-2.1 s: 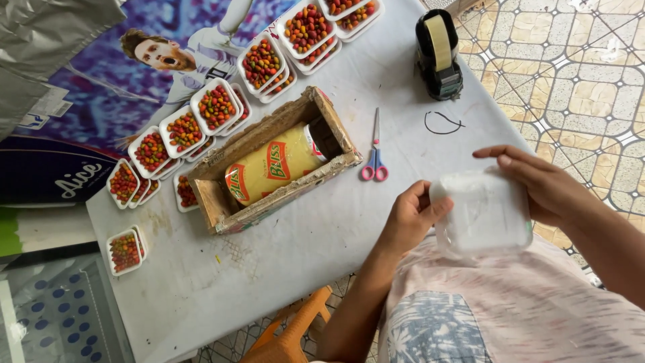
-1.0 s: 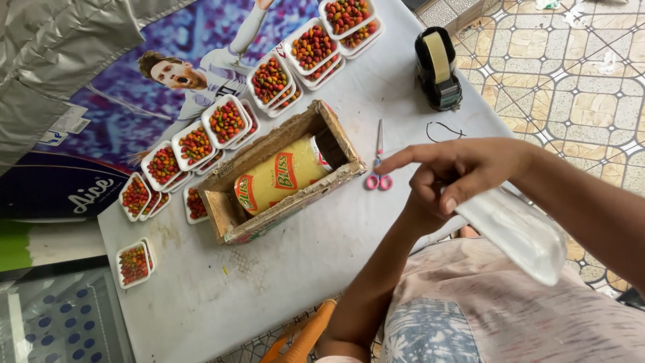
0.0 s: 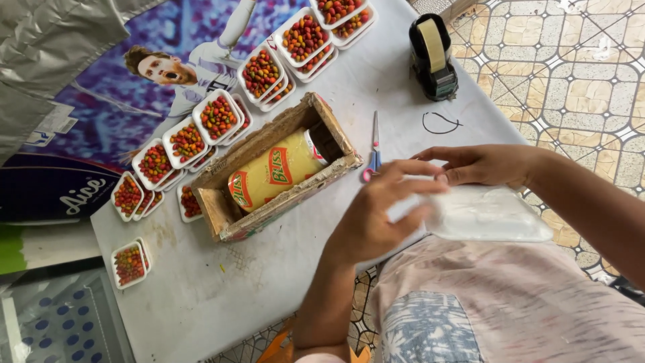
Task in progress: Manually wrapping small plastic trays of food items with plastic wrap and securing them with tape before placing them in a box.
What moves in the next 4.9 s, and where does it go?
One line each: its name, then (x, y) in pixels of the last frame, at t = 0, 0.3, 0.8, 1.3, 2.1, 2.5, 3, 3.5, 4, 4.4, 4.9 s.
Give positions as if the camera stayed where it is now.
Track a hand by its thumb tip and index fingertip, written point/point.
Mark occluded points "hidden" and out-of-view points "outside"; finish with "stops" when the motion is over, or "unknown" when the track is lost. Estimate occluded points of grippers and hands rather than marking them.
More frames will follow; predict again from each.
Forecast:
plastic-wrapped white tray of small red, orange and green fruits: (486, 213) (497, 208) (504, 230) (495, 264) (484, 253) (488, 265) (480, 268) (476, 269) (475, 272) (466, 262) (437, 197)
left hand: (430, 207)/(444, 188) (478, 239)/(476, 222) (486, 250)/(482, 241) (474, 259)/(468, 253) (487, 235)/(478, 234) (484, 247)/(476, 246) (488, 257)/(477, 255) (486, 260)/(488, 251) (476, 251)/(478, 229) (457, 222)/(456, 233) (414, 198)/(433, 179)
right hand: (438, 182)/(410, 165) (431, 165)/(402, 145) (436, 200)/(403, 169) (446, 242)/(408, 204) (455, 247)/(406, 200) (446, 228)/(420, 193) (490, 211)/(511, 227) (488, 266)/(506, 258) (491, 278)/(513, 257) (487, 271)/(504, 250) (459, 219)/(485, 204)

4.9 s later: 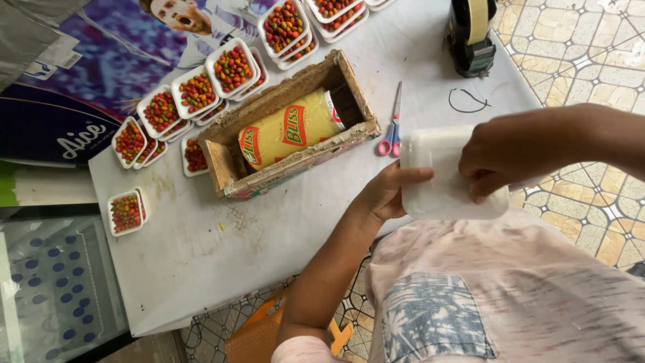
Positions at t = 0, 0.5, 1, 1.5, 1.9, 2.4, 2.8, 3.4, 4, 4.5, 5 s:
plastic-wrapped white tray of small red, orange and green fruits: (453, 174) (435, 175) (435, 182) (449, 162) (461, 148) (434, 140) (372, 127) (377, 127) (438, 126) (433, 109) (433, 109)
left hand: (431, 173)/(450, 158) (432, 170)/(445, 144) (420, 170)/(433, 140) (418, 149)/(422, 124) (427, 129)/(424, 108) (420, 136)/(411, 106) (400, 144)/(398, 106) (370, 126)/(385, 117) (434, 144)/(426, 137) (444, 139)/(460, 154) (478, 66)/(466, 56)
right hand: (474, 198)/(503, 186) (472, 191)/(488, 168) (468, 140)/(498, 107) (475, 104)/(478, 102) (465, 109)/(473, 80) (469, 126)/(446, 82) (447, 107)/(430, 117) (450, 104)/(438, 98) (470, 61)/(470, 64) (492, 42)/(490, 47) (476, 47)/(475, 56)

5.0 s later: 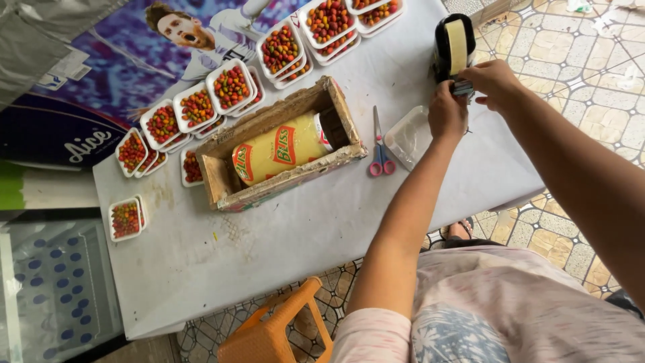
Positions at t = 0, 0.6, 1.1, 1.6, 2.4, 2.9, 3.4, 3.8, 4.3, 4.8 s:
left hand: (464, 91)/(453, 81) (463, 86)/(453, 90) (452, 97)/(451, 89) (392, 147)/(400, 141) (424, 159)/(420, 165) (415, 151)/(416, 154) (418, 150)/(423, 147) (416, 147)/(416, 138) (414, 160)/(421, 142) (422, 166)/(420, 136)
right hand: (461, 75)/(460, 83) (460, 83)/(462, 88) (460, 101)/(460, 101) (474, 118)/(470, 126) (446, 155)/(443, 140) (437, 164)/(437, 160) (432, 170)/(434, 162) (425, 164)/(425, 154) (424, 159)/(430, 152) (428, 158)/(433, 156)

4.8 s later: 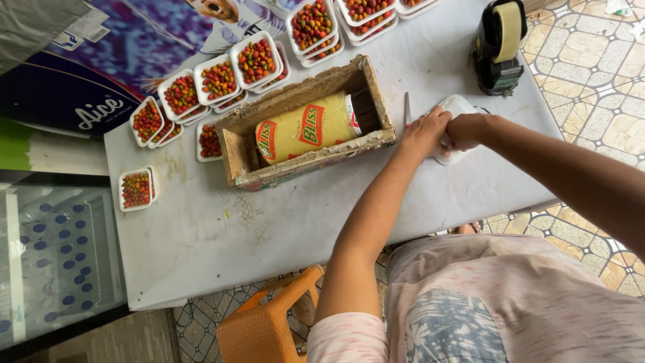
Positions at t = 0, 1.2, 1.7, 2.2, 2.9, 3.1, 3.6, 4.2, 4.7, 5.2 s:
plastic-wrapped white tray of small red, orange and green fruits: (450, 127) (455, 124) (456, 128) (457, 131) (469, 120) (484, 116) (505, 124) (503, 119) (512, 106) (512, 127)
left hand: (447, 157)/(447, 125) (443, 156)/(443, 131) (442, 158)/(442, 132) (432, 142)/(425, 133) (433, 130)/(433, 127) (443, 136)/(441, 129) (457, 143)/(438, 108) (441, 136)/(432, 114) (431, 121)/(462, 99) (410, 123)/(454, 94)
right hand: (453, 149)/(457, 147) (445, 147)/(474, 134) (460, 121)/(485, 127) (498, 126)/(488, 127) (492, 120)/(485, 106) (507, 124)/(501, 103) (533, 104)/(503, 98) (531, 108)/(505, 93) (483, 144)/(470, 126) (589, 106)/(585, 89)

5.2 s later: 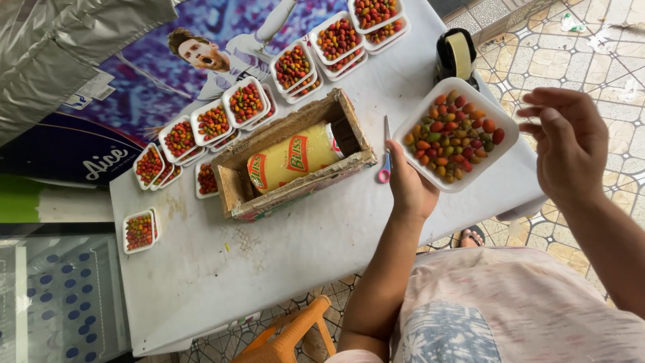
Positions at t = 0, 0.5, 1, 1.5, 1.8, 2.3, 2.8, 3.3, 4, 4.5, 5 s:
plastic-wrapped white tray of small red, orange and green fruits: (456, 134) (477, 140) (502, 147) (492, 155) (444, 165) (353, 173) (320, 179) (314, 171) (288, 155) (247, 166) (248, 164)
left hand: (386, 143)/(425, 114) (410, 140)/(440, 120) (432, 148)/(459, 125) (415, 155)/(444, 136) (376, 161)/(407, 145) (311, 178)/(329, 171) (280, 187)/(295, 197) (276, 178)/(289, 185) (266, 183)/(278, 185) (241, 194)/(252, 182) (244, 193)/(252, 181)
right hand: (545, 112)/(539, 98) (525, 128)/(506, 134) (528, 133)/(525, 146) (547, 136)/(509, 149) (492, 148)/(465, 160) (399, 161)/(391, 177) (373, 165)/(366, 191) (368, 159)/(361, 187) (332, 140)/(331, 153) (306, 155)/(325, 197) (320, 181)/(311, 191)

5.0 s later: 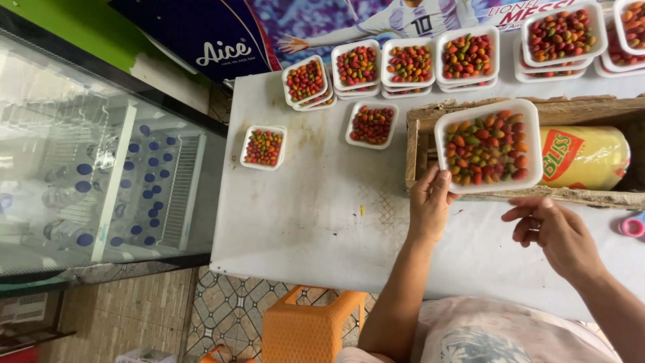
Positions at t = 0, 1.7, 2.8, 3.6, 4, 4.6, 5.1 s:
plastic-wrapped white tray of small red, orange and green fruits: (489, 146) (250, 188) (263, 194) stops
white tray of small, mostly red fruits: (372, 125) (372, 125) (360, 143) (490, 246) (513, 247) (520, 254) (524, 250)
left hand: (447, 175)/(454, 162) (272, 170)/(269, 167) (342, 164)/(340, 163) (452, 252)/(446, 250) (480, 259)/(472, 262) (489, 248)/(481, 239) (492, 242)/(486, 238)
right hand: (542, 200)/(512, 203) (522, 181)/(504, 186) (545, 233)/(526, 229) (540, 258)/(527, 248) (561, 253)/(552, 248) (580, 155)/(569, 142) (568, 166)/(563, 160)

